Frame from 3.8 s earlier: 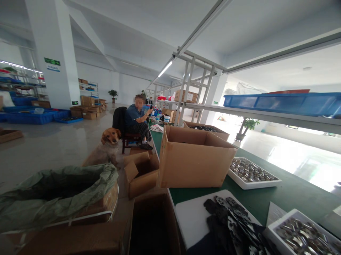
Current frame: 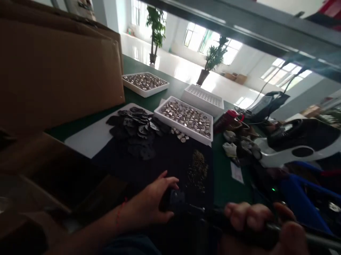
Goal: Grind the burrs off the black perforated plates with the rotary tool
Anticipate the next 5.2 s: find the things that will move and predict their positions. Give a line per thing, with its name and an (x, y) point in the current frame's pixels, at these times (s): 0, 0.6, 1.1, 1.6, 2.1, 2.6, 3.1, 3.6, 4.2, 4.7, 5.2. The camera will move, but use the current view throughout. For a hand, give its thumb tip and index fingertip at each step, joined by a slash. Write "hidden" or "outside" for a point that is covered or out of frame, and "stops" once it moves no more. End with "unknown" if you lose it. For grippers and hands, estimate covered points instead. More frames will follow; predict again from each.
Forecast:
black corded rotary tool: (272, 234) (251, 197) (245, 190) (246, 191) (230, 189) (224, 183) (266, 211) (251, 201) (264, 216) (243, 195) (241, 199)
left hand: (170, 214)/(180, 183) (167, 211)/(179, 182) (167, 210)/(180, 181) (166, 211)/(179, 182) (167, 212)/(179, 183) (167, 212)/(178, 184) (164, 210)/(177, 184) (162, 210)/(177, 183) (167, 212)/(180, 183) stops
right hand: (298, 222)/(276, 211) (243, 177)/(235, 176) (238, 173)/(231, 173) (236, 172)/(229, 172) (207, 171)/(210, 175) (203, 166)/(207, 171) (257, 187)/(253, 189) (246, 181)/(240, 183) (253, 192)/(244, 191) (233, 176)/(227, 178) (227, 179)/(224, 180)

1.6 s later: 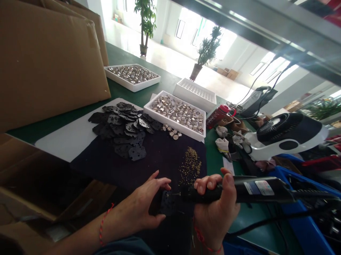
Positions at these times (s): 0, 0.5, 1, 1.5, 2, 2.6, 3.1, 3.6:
black corded rotary tool: (238, 191) (223, 191) (216, 184) (258, 210) (243, 199) (257, 217) (236, 195) (234, 201)
right hand: (229, 171)/(222, 171) (199, 172)/(202, 176) (194, 167)/(199, 172) (249, 186)/(245, 187) (239, 179)/(232, 180) (246, 193)/(237, 191) (226, 176)/(219, 177) (219, 180)/(216, 180)

